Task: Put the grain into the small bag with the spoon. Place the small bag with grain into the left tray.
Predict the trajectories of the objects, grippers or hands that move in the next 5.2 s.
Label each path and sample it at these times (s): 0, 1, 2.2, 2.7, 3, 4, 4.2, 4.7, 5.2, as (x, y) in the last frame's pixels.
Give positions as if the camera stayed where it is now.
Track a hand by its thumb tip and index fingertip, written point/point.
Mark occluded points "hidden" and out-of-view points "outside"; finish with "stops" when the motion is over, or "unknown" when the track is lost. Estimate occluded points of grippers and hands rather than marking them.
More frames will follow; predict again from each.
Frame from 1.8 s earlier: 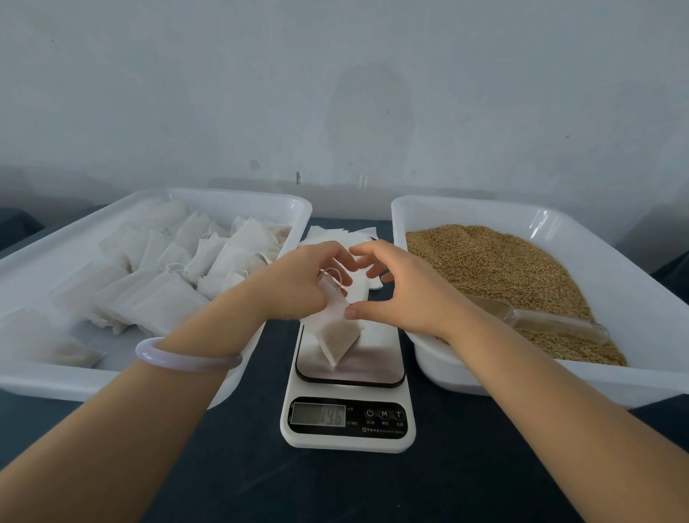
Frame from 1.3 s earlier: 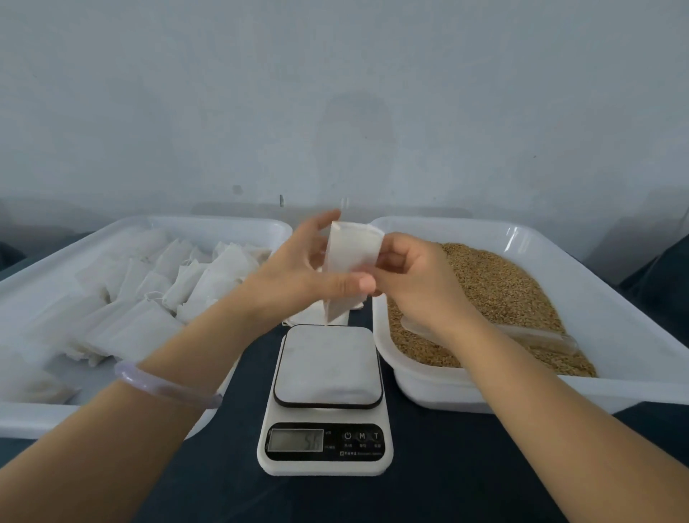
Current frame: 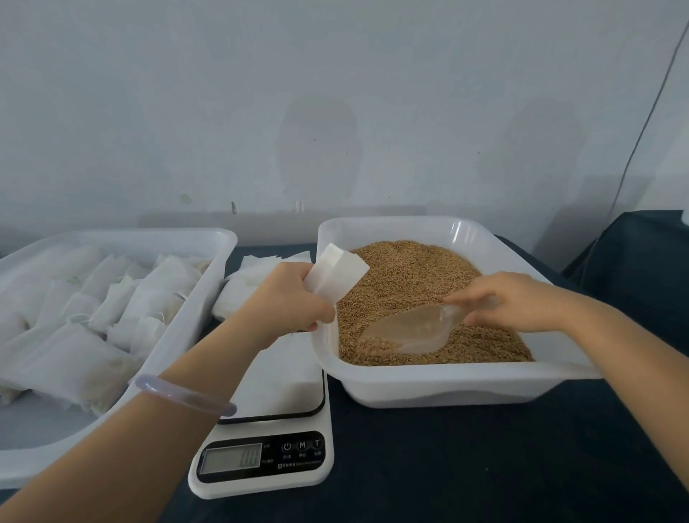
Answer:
small white drawstring bag: (332, 280) (355, 276) (355, 278) (355, 277) (338, 274) (244, 310) (255, 325) (263, 340) (265, 347)
clear plastic scoop: (428, 326) (450, 240) (437, 233) (438, 237) (433, 262) (422, 341) stops
left hand: (328, 315)/(331, 294) (378, 300)/(358, 287) (391, 296)/(357, 291) (388, 292)/(359, 289) (364, 282)/(345, 291) (256, 277)/(286, 248) (262, 340)/(267, 313) (255, 342)/(253, 348) (256, 354)/(253, 354)
right hand: (458, 323)/(435, 303) (484, 223)/(463, 202) (474, 215)/(452, 195) (476, 228)/(454, 206) (471, 271)/(451, 247) (256, 326)/(263, 281) (261, 326)/(287, 321) (272, 339)/(284, 342) (270, 354)/(279, 348)

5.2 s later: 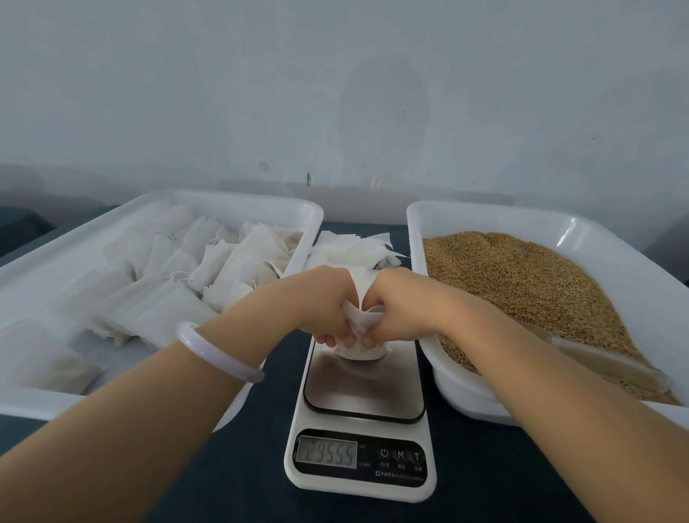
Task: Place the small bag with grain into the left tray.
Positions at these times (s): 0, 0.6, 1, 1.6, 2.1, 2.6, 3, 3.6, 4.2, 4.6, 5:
small white drawstring bag: (362, 331) (364, 341) (369, 326) (368, 326) (368, 326) (368, 326) (373, 324) (319, 259) (192, 325) (180, 347) (179, 323)
left hand: (348, 336)/(348, 336) (353, 344)/(352, 341) (356, 344)/(353, 323) (363, 304)/(360, 257) (365, 307)/(361, 258) (364, 307)/(360, 261) (358, 304)/(351, 301) (317, 272)/(307, 272) (184, 315)/(189, 314) (198, 333)/(198, 335) (193, 292)/(184, 281)
right hand: (364, 339)/(378, 336) (363, 347)/(361, 338) (371, 341)/(372, 322) (374, 311)/(374, 259) (376, 317)/(371, 266) (373, 323)/(371, 274) (372, 313)/(382, 310) (311, 276)/(313, 258) (212, 284)/(215, 266) (211, 352)/(213, 334) (221, 280)/(228, 289)

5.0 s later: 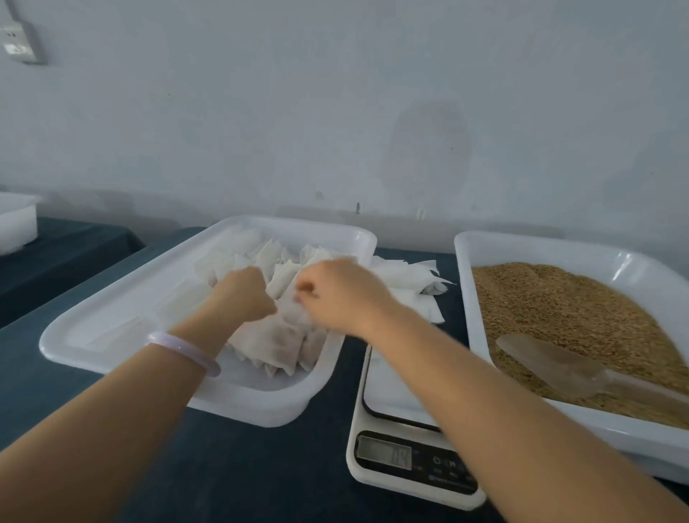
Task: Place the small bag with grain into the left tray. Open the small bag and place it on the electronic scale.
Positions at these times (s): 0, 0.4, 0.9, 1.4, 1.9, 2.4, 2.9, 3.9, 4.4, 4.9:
small white drawstring bag: hidden hidden hidden (419, 289) (424, 279) (431, 260) (426, 280) (438, 319) (433, 324) (432, 316)
left hand: (269, 305)/(260, 295) (397, 298)/(401, 296) (396, 321)/(396, 312) (398, 292)/(396, 296) (396, 271)/(405, 269) (453, 278)/(448, 261) (439, 272)/(411, 281) (472, 311)/(470, 307) (461, 351)/(466, 343) (469, 334)/(465, 323)
right hand: (300, 295)/(305, 303) (415, 307)/(419, 312) (428, 306)/(425, 311) (436, 298)/(422, 277) (433, 288)/(432, 261) (445, 257)/(444, 257) (474, 257)/(474, 227) (452, 278)/(451, 287) (488, 280)/(473, 289) (627, 397)/(621, 383)

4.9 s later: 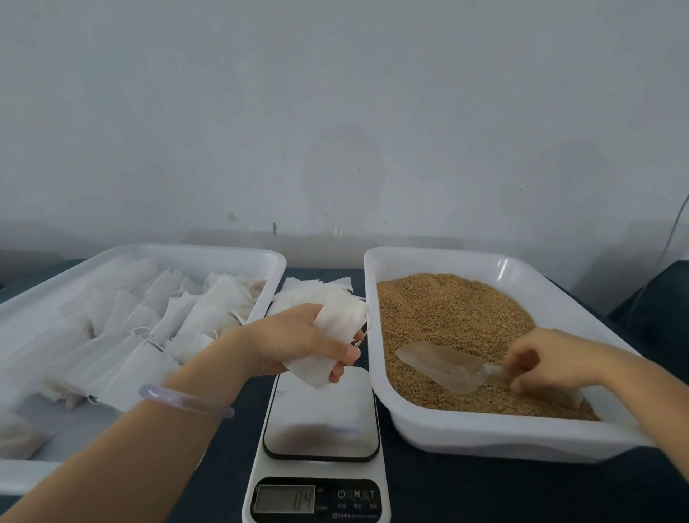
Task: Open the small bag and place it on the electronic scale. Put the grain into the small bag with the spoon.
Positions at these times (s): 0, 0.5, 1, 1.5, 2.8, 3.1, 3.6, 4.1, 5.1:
clear plastic scoop: (474, 372) (482, 373) (505, 360) (559, 304) (534, 284) (532, 280) (545, 278) (477, 354) (538, 292)
small white drawstring bag: (327, 340) (347, 342) (371, 327) (430, 320) (434, 346) (430, 345) (422, 334) (415, 330) (426, 341)
left hand: (362, 354)/(360, 343) (376, 323)/(381, 349) (408, 317)/(404, 315) (460, 325)/(432, 299) (470, 350)/(434, 325) (454, 339)/(432, 321) (446, 325)/(427, 311) (426, 317)/(404, 310) (444, 331)/(417, 320)
right hand: (508, 389)/(502, 377) (511, 368)/(492, 355) (537, 362)/(516, 342) (603, 311)/(585, 288) (570, 270)/(554, 247) (576, 266)/(557, 243) (573, 274)/(561, 257) (489, 343)/(476, 328) (579, 291)/(568, 268)

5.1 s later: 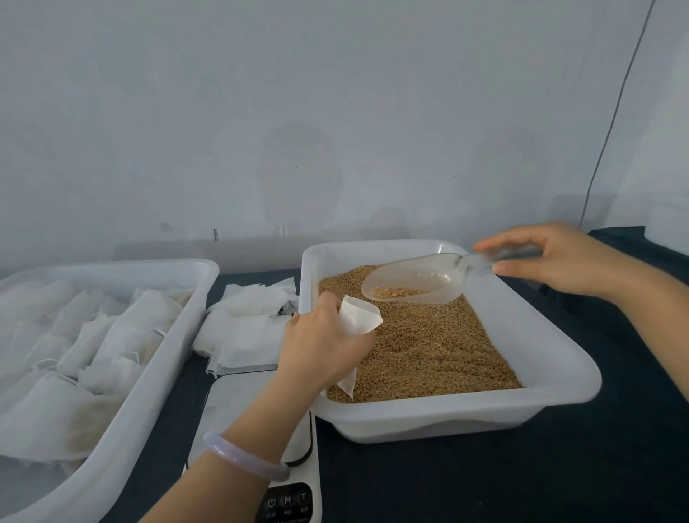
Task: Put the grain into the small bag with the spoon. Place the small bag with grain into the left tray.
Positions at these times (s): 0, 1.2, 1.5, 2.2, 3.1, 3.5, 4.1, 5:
clear plastic scoop: (444, 275) (469, 315) (457, 325) (425, 255) (423, 334) (436, 272) (416, 262) (424, 357)
small white drawstring bag: (354, 334) (352, 335) (352, 336) (354, 338) (351, 341) (353, 341) (351, 343) (322, 303)
left hand: (370, 322)/(344, 315) (364, 322)/(344, 315) (364, 324)/(343, 317) (369, 324)/(346, 319) (364, 324)/(341, 316) (363, 326)/(341, 316) (365, 323)/(343, 315) (334, 274)/(331, 290)
right hand: (488, 269)/(474, 248) (493, 289)/(472, 279) (491, 309)/(473, 297) (465, 230)/(447, 216) (452, 320)/(435, 305) (475, 264)/(458, 247) (461, 238)/(440, 220) (397, 327)/(390, 303)

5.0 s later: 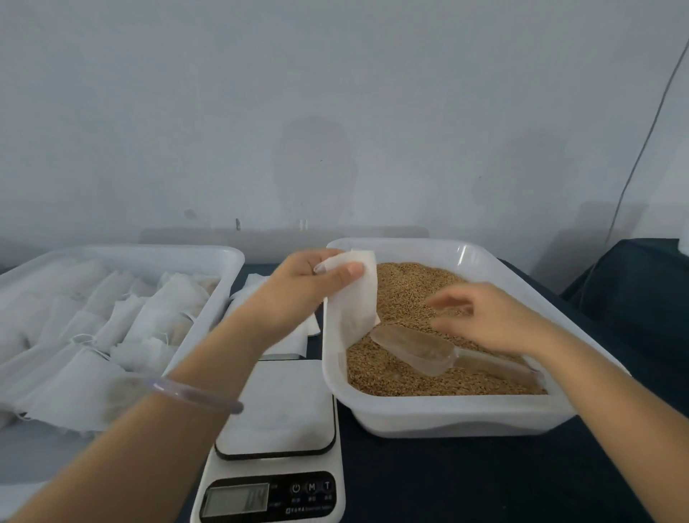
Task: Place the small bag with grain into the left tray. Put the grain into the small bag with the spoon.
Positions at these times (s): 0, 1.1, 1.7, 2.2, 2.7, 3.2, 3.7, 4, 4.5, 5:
small white drawstring bag: (353, 295) (274, 369) (278, 380) (275, 357) (272, 378) (276, 380) (276, 382) (275, 380) (269, 341) (276, 327)
left hand: (367, 268)/(363, 283) (263, 385)/(253, 375) (267, 392)/(258, 379) (277, 382)/(270, 356) (281, 375)/(274, 357) (281, 375)/(276, 352) (281, 375)/(277, 353) (273, 377)/(271, 363) (288, 324)/(292, 325) (273, 385)/(283, 365)
right hand: (423, 325)/(415, 300) (285, 364)/(305, 363) (286, 384)/(299, 377) (261, 379)/(289, 364) (281, 379)/(280, 367) (280, 379)/(275, 358) (279, 381)/(276, 360) (270, 394)/(275, 365) (276, 318)/(273, 303) (323, 311)/(321, 308)

